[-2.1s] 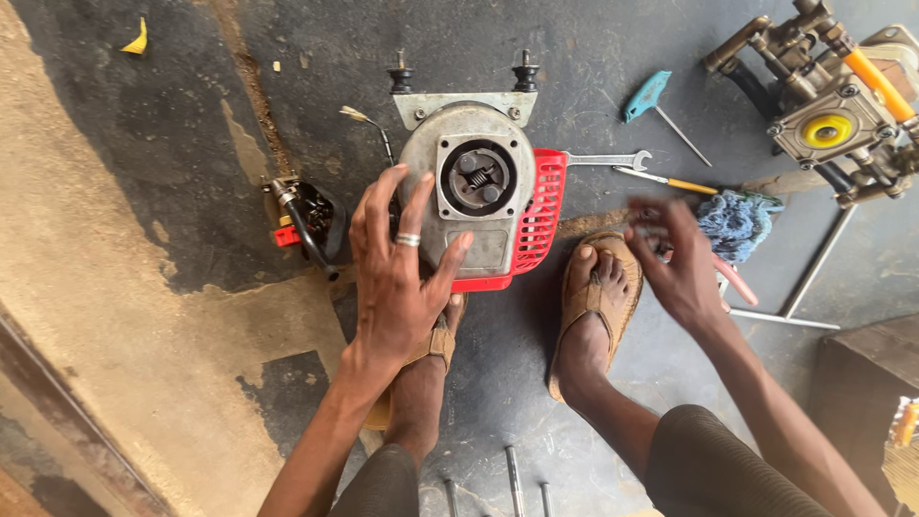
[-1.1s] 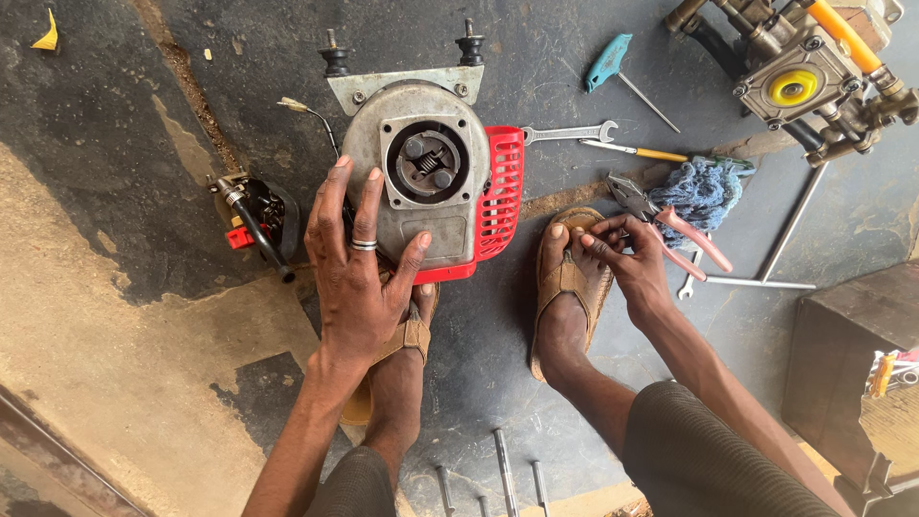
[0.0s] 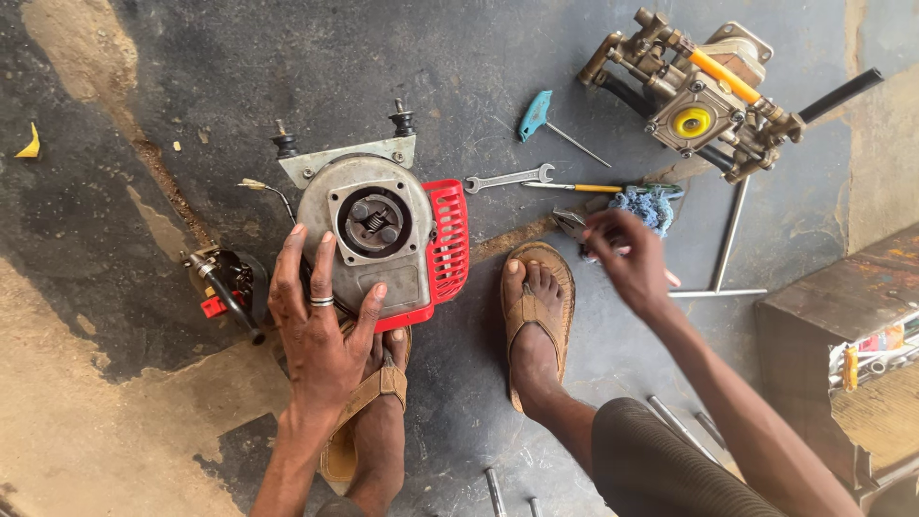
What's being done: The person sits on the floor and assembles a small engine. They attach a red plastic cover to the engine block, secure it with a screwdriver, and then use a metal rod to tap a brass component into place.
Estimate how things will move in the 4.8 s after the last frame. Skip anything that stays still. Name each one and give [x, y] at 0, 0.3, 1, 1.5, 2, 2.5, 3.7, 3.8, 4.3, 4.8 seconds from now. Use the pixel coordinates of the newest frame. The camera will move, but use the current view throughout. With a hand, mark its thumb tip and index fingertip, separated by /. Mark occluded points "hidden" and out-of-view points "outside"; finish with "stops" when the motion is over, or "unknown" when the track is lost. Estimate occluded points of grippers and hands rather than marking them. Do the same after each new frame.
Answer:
small engine with red cover: [378, 237] [378, 237] [378, 237] [378, 237] [378, 181] [310, 1] outside stops
brass pump assembly with orange tube: [701, 98] [701, 98] [752, 90] [761, 84] [766, 92] [768, 112] outside stops
sprocket stand with metal legs: [696, 438] [696, 438] [696, 438] [696, 438] [696, 438] [696, 438] [758, 436] [776, 441] hidden [394, 360]
left hand: [384, 292]/[330, 238] [382, 287]/[328, 234] [385, 285]/[328, 232] [435, 336]/[395, 272] [403, 264]/[415, 225] [337, 99]/outside [297, 137]/[282, 68] [308, 149]/[296, 84] [413, 295]/[414, 253] [396, 373]/[389, 342]
right hand: [588, 237]/[590, 230] [657, 176]/[734, 104] [721, 152]/[800, 79] [730, 146]/[802, 77] [726, 148]/[804, 82] [719, 164]/[804, 96] [716, 344]/[681, 347] [763, 352]/[712, 354] outside [438, 126]/[521, 149]

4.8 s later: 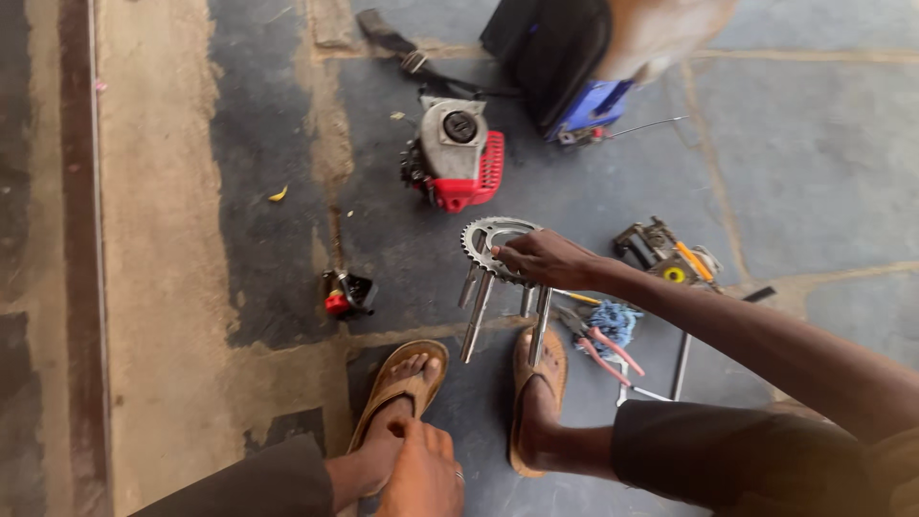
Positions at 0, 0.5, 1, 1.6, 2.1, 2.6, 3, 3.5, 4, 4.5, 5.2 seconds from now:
brass pump assembly with orange tube: [672, 260] [672, 260] [672, 260] [669, 269] [662, 264] [547, 199] [463, 231] [478, 239] [487, 251] stops
sprocket stand with metal legs: [505, 251] [482, 234] [474, 271] stops
left hand: [426, 481]/[422, 455] [436, 496]/[429, 468] [430, 473]/[420, 446] [430, 423]/[418, 400] [430, 423]/[417, 402] [437, 441]/[422, 419] [456, 492]/[439, 467] [486, 511]/[463, 477] [429, 469]/[430, 423] [386, 453]/[405, 410] [394, 453]/[403, 416]
right hand: [496, 246]/[527, 271] [480, 275]/[483, 272] [611, 211]/[608, 191] [647, 297]/[673, 250] [649, 297]/[671, 245] [560, 262]/[566, 167] [479, 283]/[459, 209] [457, 292]/[471, 224] [514, 210]/[510, 203] [541, 254]/[534, 251] [493, 307]/[475, 295]

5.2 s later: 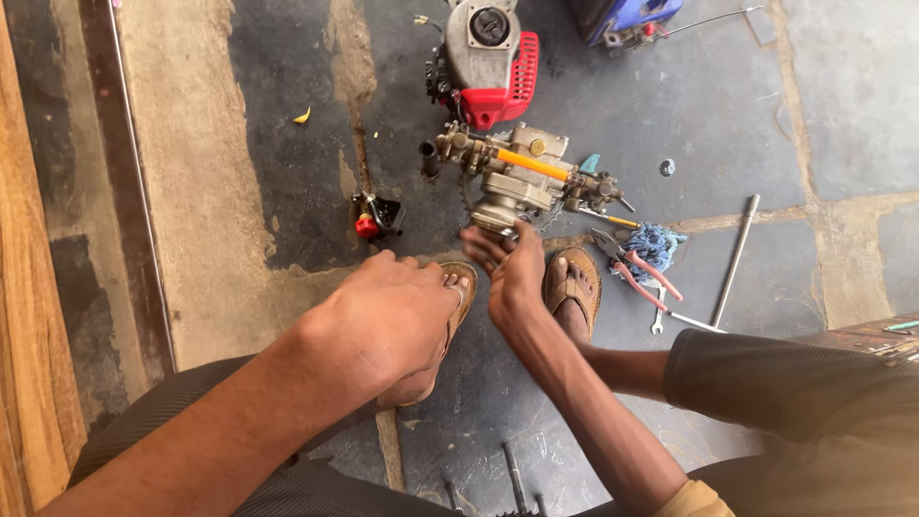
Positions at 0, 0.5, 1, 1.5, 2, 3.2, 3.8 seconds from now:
long metal T-handle wrench: [735, 261] [735, 261] [735, 261] [735, 261] [795, 265] [706, 146] [707, 171]
left hand: [421, 341]/[430, 311] [431, 351]/[433, 327] [395, 389]/[403, 342] [400, 377]/[399, 341] [414, 380]/[423, 343] [537, 219]/[555, 119] [509, 197]/[550, 125]
right hand: [523, 224]/[505, 215] [636, 106]/[627, 88] [791, 289]/[803, 273] [688, 338]/[691, 315] [732, 306]/[736, 295] [771, 125]/[772, 127] [776, 148]/[780, 155]

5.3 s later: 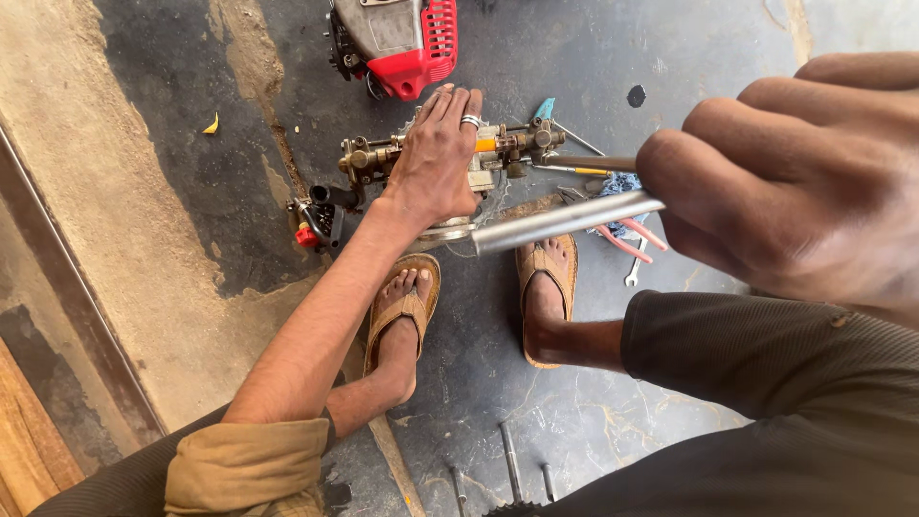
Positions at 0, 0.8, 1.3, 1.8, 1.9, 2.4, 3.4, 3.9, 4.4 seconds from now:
long metal T-handle wrench: [617, 164] [584, 99] [585, 141] [584, 117] [577, 147] [603, 127] [587, 136] [597, 136] [599, 151]
right hand: [651, 196]/[700, 184] [608, 59]/[617, 81] [619, 50]/[608, 77] [569, 53]/[568, 5] [550, 74]/[587, 54] [705, 72]/[630, 96] [636, 164]/[576, 98] [719, 102]/[649, 103] [712, 59]/[641, 113]

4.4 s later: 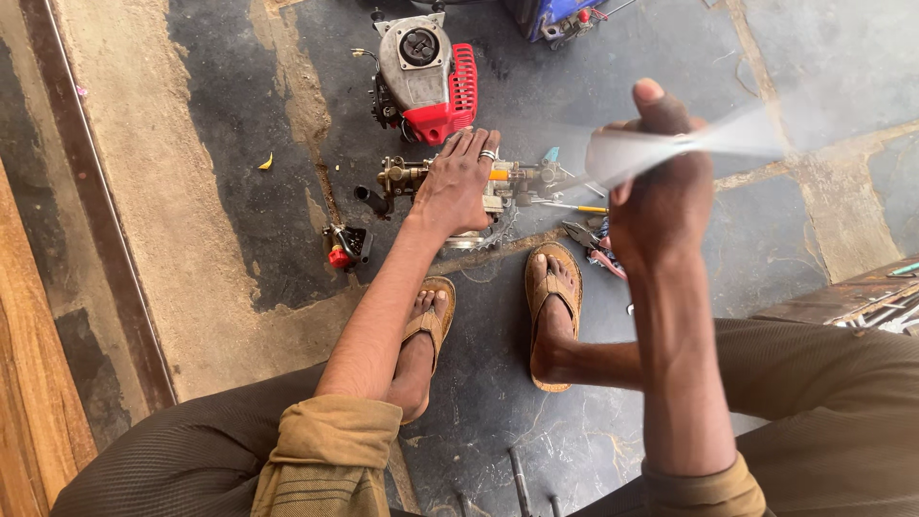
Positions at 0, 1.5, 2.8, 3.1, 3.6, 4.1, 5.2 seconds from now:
long metal T-handle wrench: [603, 169] [577, 177] [585, 177] [579, 175] [589, 176] [593, 178] [612, 132]
left hand: [486, 216]/[490, 133] [481, 227]/[488, 152] [482, 228]/[489, 154] [482, 227]/[490, 151] [477, 222]/[488, 149] [477, 219]/[488, 146] [474, 211]/[490, 140]
right hand: [678, 88]/[632, 131] [659, 138]/[587, 145] [675, 146]/[593, 100] [626, 170]/[586, 104] [661, 153]/[621, 126] [751, 127]/[646, 119] [737, 51]/[751, 47]

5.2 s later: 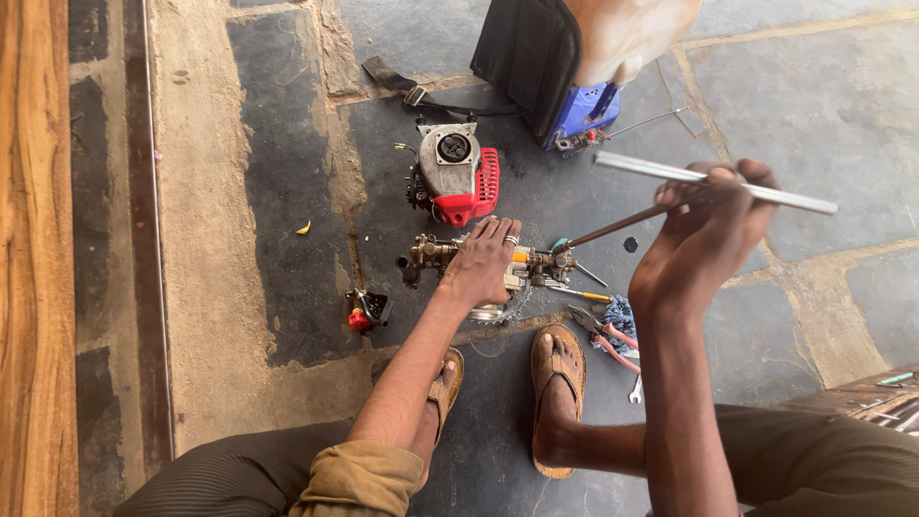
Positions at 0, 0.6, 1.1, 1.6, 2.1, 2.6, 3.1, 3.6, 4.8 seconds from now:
long metal T-handle wrench: [625, 223] [618, 202] [616, 195] [592, 223] [577, 206] [601, 207] [603, 219] [607, 209] [608, 227]
left hand: [492, 280]/[512, 220] [491, 278]/[508, 223] [495, 279]/[507, 222] [497, 293]/[507, 252] [493, 281]/[511, 225] stops
right hand: [721, 173]/[731, 171] [697, 116]/[715, 128] [688, 106]/[707, 121] [577, 149]/[581, 147] [556, 112]/[566, 103] [658, 112]/[632, 159] [684, 137]/[639, 116] [652, 163]/[638, 137] [703, 144]/[666, 154]

